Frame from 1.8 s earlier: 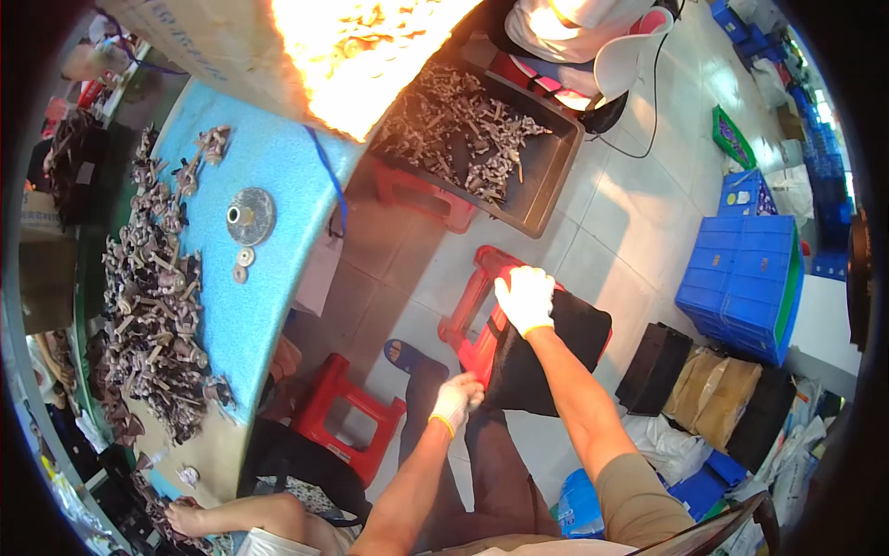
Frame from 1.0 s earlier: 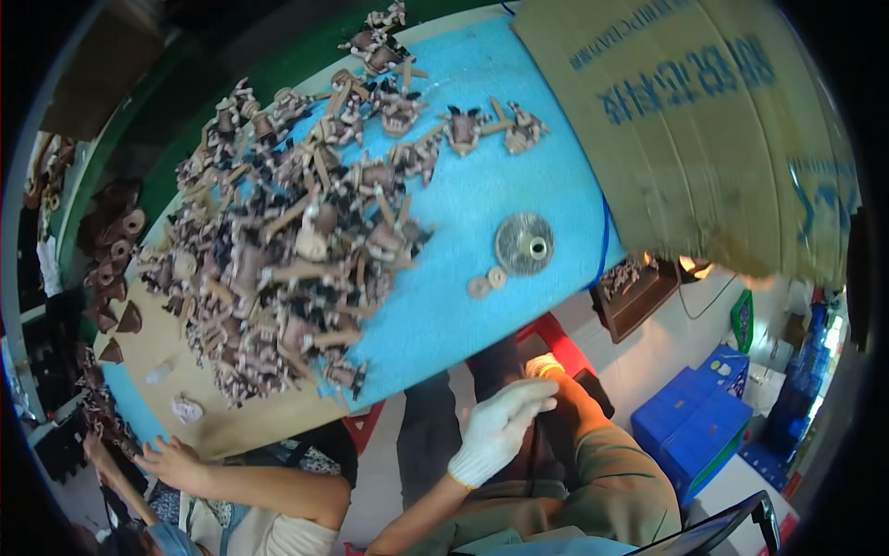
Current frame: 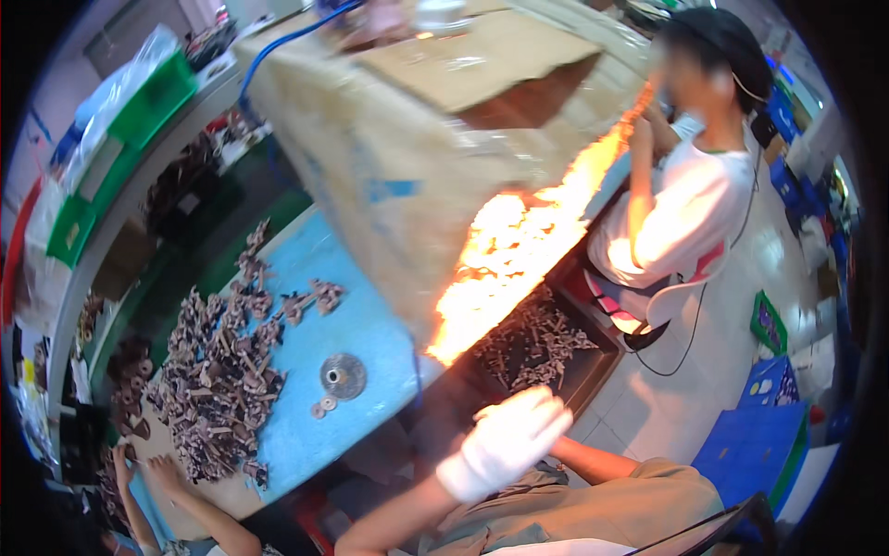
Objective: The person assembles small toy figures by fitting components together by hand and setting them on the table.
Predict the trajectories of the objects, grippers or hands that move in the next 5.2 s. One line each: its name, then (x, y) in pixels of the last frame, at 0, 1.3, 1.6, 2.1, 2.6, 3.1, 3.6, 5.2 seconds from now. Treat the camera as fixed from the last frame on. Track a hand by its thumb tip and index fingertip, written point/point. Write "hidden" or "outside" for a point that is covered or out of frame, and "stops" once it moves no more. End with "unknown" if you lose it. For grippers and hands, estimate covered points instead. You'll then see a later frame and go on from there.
small brown toy figure: hidden (563, 368) (532, 389) (411, 428) (397, 413) (383, 398) (354, 340) hidden
left hand: (542, 425)/(567, 409) (306, 420)/(297, 407) (423, 449)/(420, 424) (393, 435)/(400, 414) (381, 431)/(385, 414) (372, 432)/(366, 412) (338, 394)/(313, 376) (316, 356)/(310, 337)
right hand: (488, 424)/(486, 417) (562, 367)/(573, 364) (541, 386)/(537, 376) (452, 408)/(444, 384) (401, 444)/(375, 423) (380, 410)/(372, 380) (345, 357)/(351, 328) (349, 366)/(352, 346)

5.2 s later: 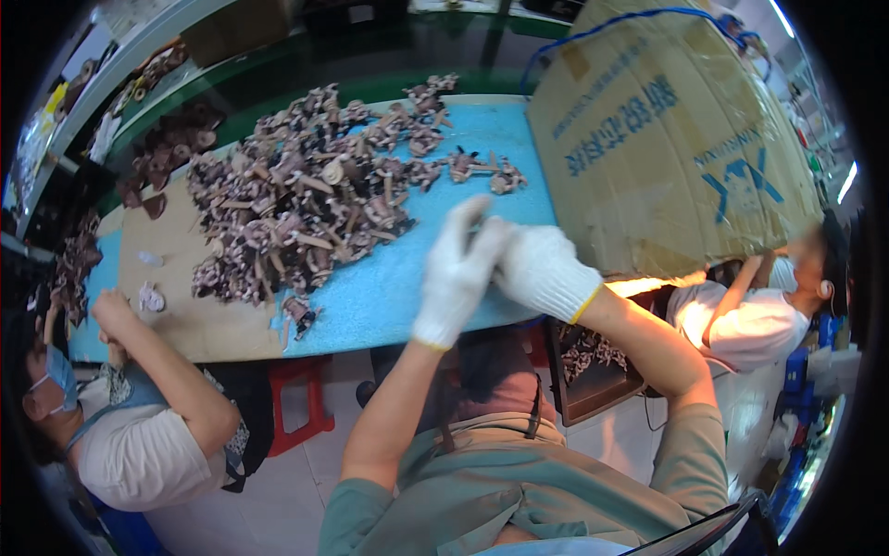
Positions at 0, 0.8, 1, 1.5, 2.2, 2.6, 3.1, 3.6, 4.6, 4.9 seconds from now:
small brown toy figure: hidden hidden hidden hidden hidden (602, 369) (531, 291) (519, 267) (506, 243) (507, 245)
left hand: (493, 227)/(480, 204) (469, 265)/(479, 261) (456, 249)/(457, 235) (412, 229)/(410, 206) (450, 262)/(442, 250) (485, 241)/(478, 236) (492, 239)/(488, 234) (492, 237)/(494, 236) (483, 235)/(493, 237) (490, 210)/(491, 202)
right hand: (496, 256)/(507, 239) (475, 263)/(482, 240) (472, 248)/(477, 228) (597, 354)/(600, 348) (565, 362)/(569, 357) (620, 354)/(608, 352) (520, 297)/(522, 276) (512, 288)/(523, 235) (502, 248)/(509, 213) (493, 252)/(500, 235)

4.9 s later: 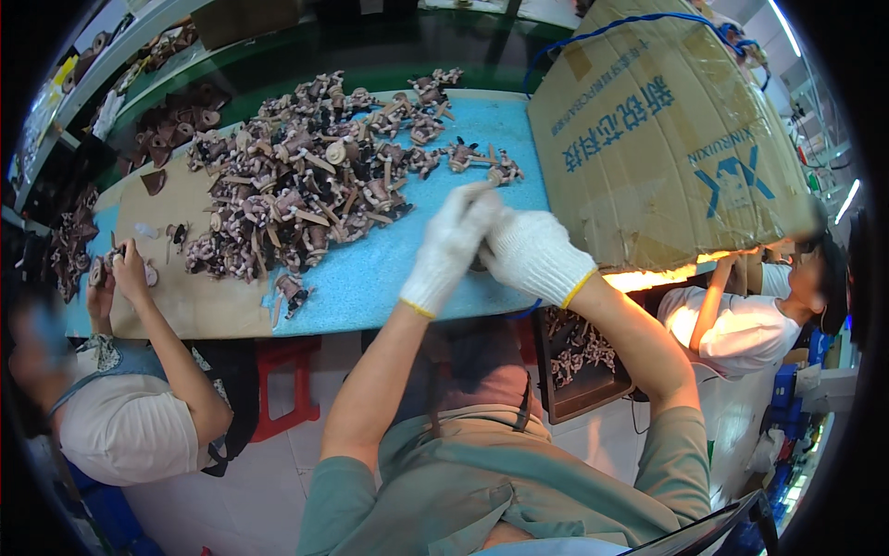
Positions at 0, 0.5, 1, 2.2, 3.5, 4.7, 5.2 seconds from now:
left hand: (488, 197)/(490, 191) (485, 205)/(490, 201) (481, 245)/(501, 251) (505, 200)/(509, 206) (500, 275)/(496, 271) (432, 210)/(425, 194) (409, 232)/(407, 222)
right hand: (489, 240)/(497, 225) (478, 232)/(485, 227) (501, 250)/(503, 231) (493, 252)/(503, 247) (502, 278)/(504, 258) (616, 214)/(622, 212) (637, 192)/(639, 196)

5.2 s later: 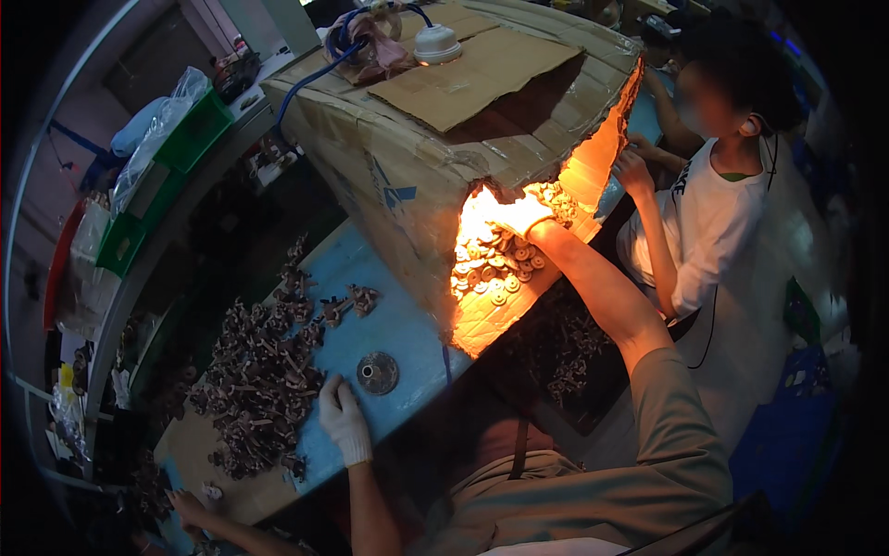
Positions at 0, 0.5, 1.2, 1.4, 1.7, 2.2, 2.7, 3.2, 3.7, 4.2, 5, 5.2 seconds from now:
small brown toy figure: hidden hidden hidden hidden hidden hidden hidden hidden hidden (575, 355) (412, 353) (378, 342)
right hand: (479, 211)/(491, 208) (479, 200)/(484, 193) (481, 200)/(490, 190) (494, 209)/(488, 198) (478, 382)/(472, 374) (391, 414)/(396, 403) (374, 363)/(378, 357) (473, 407)/(473, 399) (573, 359)/(590, 339) (586, 346)/(577, 357) (394, 372)/(407, 348) (369, 357)/(384, 332)

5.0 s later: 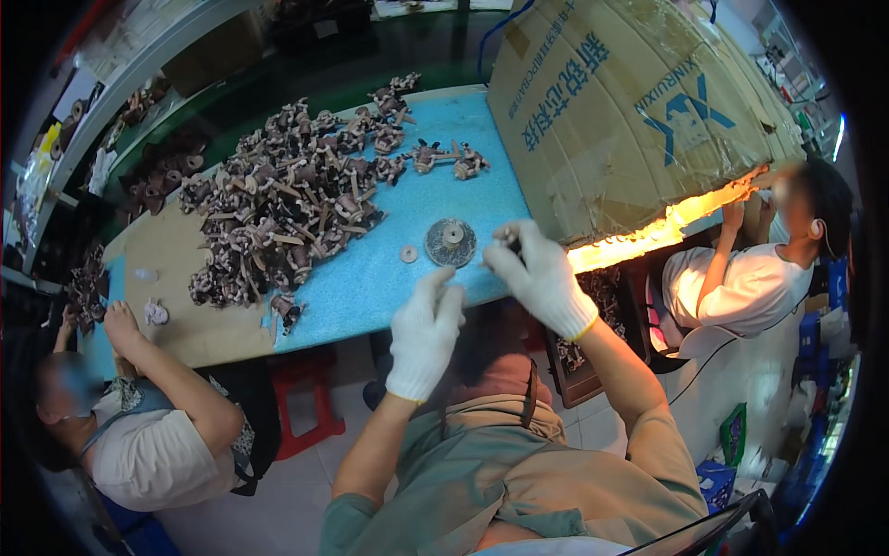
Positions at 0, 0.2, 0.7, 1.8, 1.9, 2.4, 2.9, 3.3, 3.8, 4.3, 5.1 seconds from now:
small brown toy figure: (511, 243) (474, 214) hidden hidden hidden (457, 236) (443, 196) (469, 256) hidden hidden hidden
small tan toy disc: (408, 254) (408, 254) (408, 254) hidden hidden hidden hidden hidden hidden hidden (449, 237)
left hand: (459, 291)/(454, 275) (460, 256)/(437, 234) (453, 208)/(451, 192) (458, 197)/(465, 194) (447, 203)/(456, 198) (442, 239)/(464, 241) (430, 199)/(430, 202) (471, 262)/(459, 235) (395, 238)/(390, 218) (398, 242)/(395, 243) (441, 224)/(434, 220)
right hand: (488, 253)/(502, 236) (460, 224)/(481, 207) (461, 241)/(464, 225) (468, 239)/(468, 228) (456, 244)/(457, 231) (463, 248)/(455, 221) (506, 307)/(514, 273) (477, 230)/(458, 245) (583, 325)/(578, 322) (560, 367)/(573, 363) (500, 281)/(504, 255)

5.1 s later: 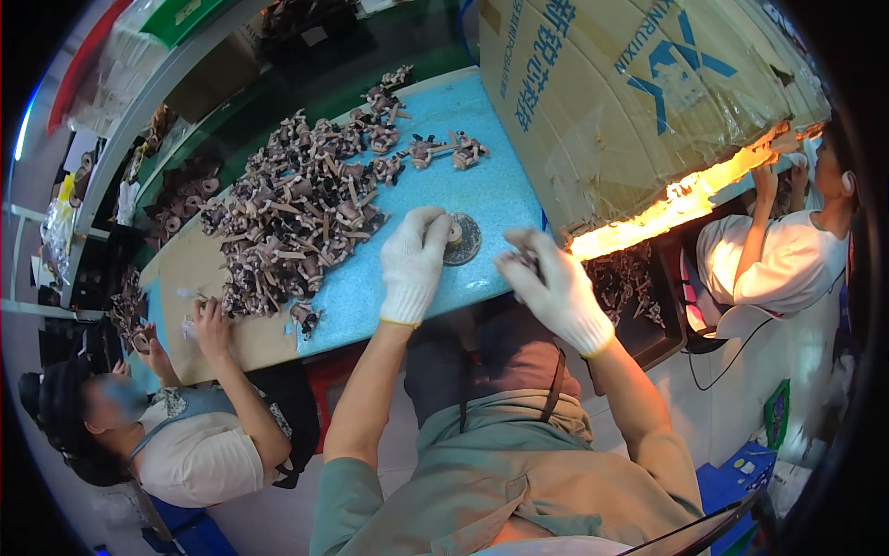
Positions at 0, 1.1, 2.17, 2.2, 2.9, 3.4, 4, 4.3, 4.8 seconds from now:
small brown toy figure: (525, 260) (476, 205) hidden hidden (449, 200) (462, 259) (459, 281) (471, 314) (393, 218)
left hand: (444, 218)/(438, 213) (473, 237)/(459, 218) (471, 201)/(477, 197) (473, 198)/(479, 194) (410, 191)/(423, 179) (462, 287)/(448, 256) (437, 290)/(448, 279) (446, 313)/(444, 289) (376, 223)/(375, 202)
right hand: (507, 273)/(511, 244) (466, 217)/(480, 201) (487, 241)/(491, 222) (489, 239)/(492, 221) (455, 210)/(460, 200) (457, 252)/(455, 241) (451, 310)/(449, 245) (461, 286)/(461, 315) (503, 291)/(479, 313)

